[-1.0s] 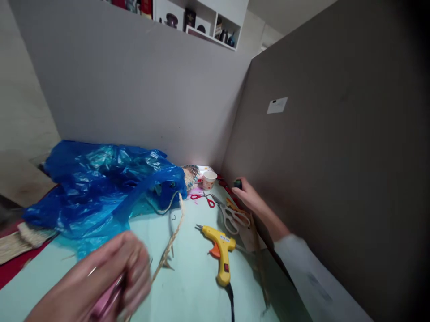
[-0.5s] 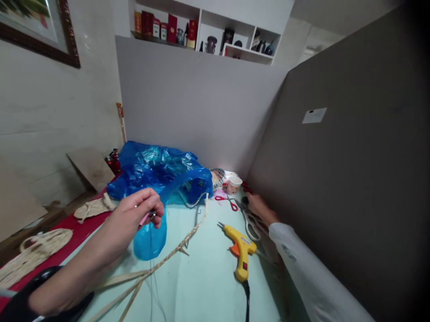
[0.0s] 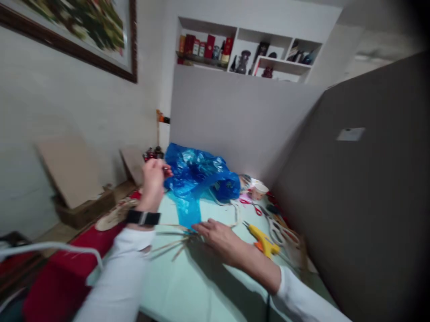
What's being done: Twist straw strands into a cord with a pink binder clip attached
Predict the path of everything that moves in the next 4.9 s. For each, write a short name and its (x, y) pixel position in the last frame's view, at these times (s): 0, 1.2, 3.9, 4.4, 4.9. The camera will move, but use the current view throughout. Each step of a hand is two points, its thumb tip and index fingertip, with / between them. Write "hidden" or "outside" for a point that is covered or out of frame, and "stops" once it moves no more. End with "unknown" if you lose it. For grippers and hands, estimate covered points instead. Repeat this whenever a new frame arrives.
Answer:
thin dark thread: hidden hidden (233, 165) (264, 166) (272, 171)
left hand: (168, 155)/(169, 156) (250, 173)/(250, 179) unknown
right hand: (210, 238)/(203, 229) (247, 198)/(236, 185) (277, 193)/(270, 190) (307, 182)/(303, 181) (337, 186)/(345, 177)

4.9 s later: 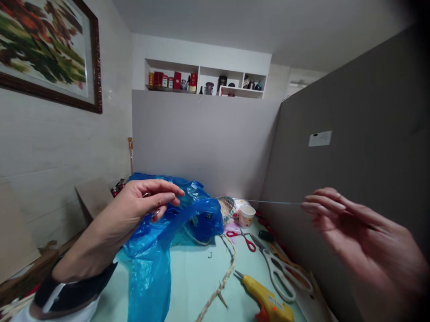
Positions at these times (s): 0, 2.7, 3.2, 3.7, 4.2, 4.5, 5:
pink binder clip: hidden hidden hidden hidden (178, 233) (181, 236) (190, 237)
thin dark thread: (249, 200) (250, 215) (233, 253) (205, 293) (210, 273) (217, 279) (240, 268)
right hand: (335, 207)/(341, 194) (332, 196)/(335, 193) (293, 200)/(292, 195) (208, 291)/(201, 271) (224, 253)/(219, 240) (214, 268)/(215, 271) (239, 239)/(237, 249)

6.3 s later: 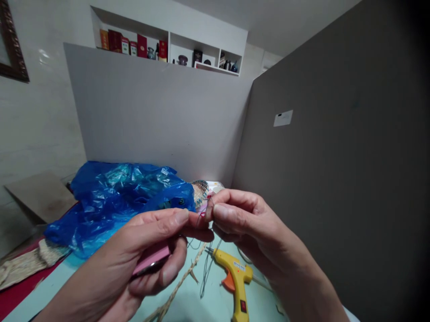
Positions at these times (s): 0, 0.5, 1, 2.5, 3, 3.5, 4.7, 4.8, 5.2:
pink binder clip: (151, 260) (154, 260) (151, 268) outside outside outside (134, 237) (136, 240) (132, 249)
thin dark thread: (208, 259) (216, 252) (217, 256) (165, 190) (151, 183) (154, 182) (182, 208) (200, 252) (249, 256)
left hand: (186, 213)/(191, 239) (188, 213)/(193, 220) (188, 217)/(191, 219) (70, 170)/(27, 166) unknown
right hand: (212, 208)/(210, 222) (218, 203)/(214, 216) (218, 201)/(211, 215) (221, 205)/(217, 207) (219, 209)/(220, 214) (230, 204)/(230, 211) (192, 204)/(196, 232) (201, 197)/(205, 226) (250, 180)/(256, 209)

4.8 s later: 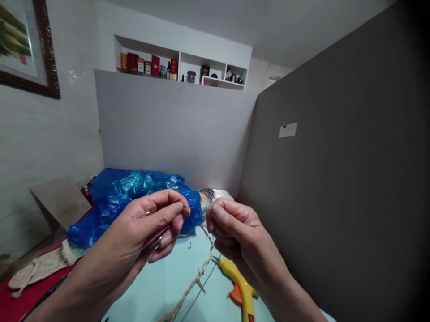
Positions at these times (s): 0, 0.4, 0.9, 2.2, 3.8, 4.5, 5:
pink binder clip: (157, 241) (151, 249) (177, 260) (172, 248) hidden hidden (149, 214)
thin dark thread: (210, 255) (254, 261) (219, 216) (216, 215) (179, 188) (206, 184) (220, 228)
left hand: (194, 206)/(188, 212) (191, 217)/(187, 220) (214, 221)/(211, 213) (205, 220)/(197, 231) unknown
right hand: (211, 205)/(214, 232) (254, 192)/(260, 218) (227, 208)/(230, 236) (233, 196)/(229, 215) (236, 197)/(235, 210) (284, 180)/(290, 194) (277, 186)/(248, 206)

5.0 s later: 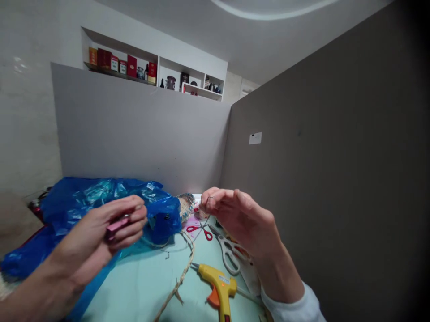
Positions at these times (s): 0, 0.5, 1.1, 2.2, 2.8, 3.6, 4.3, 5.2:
pink binder clip: (118, 226) (136, 260) (139, 276) (120, 246) (112, 227) (132, 242) (147, 250) (150, 263)
thin dark thread: (191, 233) (177, 289) (188, 273) (174, 260) (168, 216) (195, 211) (190, 242) (191, 225)
left hand: (146, 202)/(125, 214) (174, 224)/(176, 226) (178, 238)/(180, 239) (153, 215)/(150, 214) (137, 199)/(124, 209) (158, 209)/(147, 223) (176, 221)/(177, 199) (186, 232)/(188, 247)
right hand: (239, 189)/(215, 208) (198, 228)/(182, 229) (198, 224)/(191, 214) (192, 227)/(187, 218) (196, 222)/(192, 233) (226, 197)/(230, 210) (197, 230)/(193, 243) (202, 214)/(196, 219)

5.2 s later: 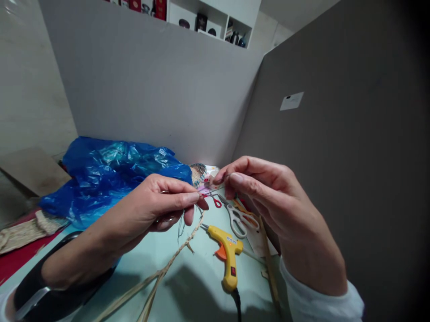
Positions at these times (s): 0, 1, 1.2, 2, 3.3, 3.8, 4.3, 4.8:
thin dark thread: (212, 189) (223, 179) (228, 179) (221, 186) (214, 191) (211, 189) (206, 184) (208, 186)
left hand: (204, 196)/(206, 210) (206, 199)/(205, 215) (205, 199)/(202, 216) (202, 203)/(196, 220) (191, 201)/(185, 216) stops
right hand: (227, 176)/(219, 182) (248, 163)/(246, 167) (257, 158)/(259, 156) (257, 166)/(255, 168) (253, 175)/(252, 178) (248, 175)/(250, 180) (244, 168)/(241, 160) (249, 169)/(242, 155)

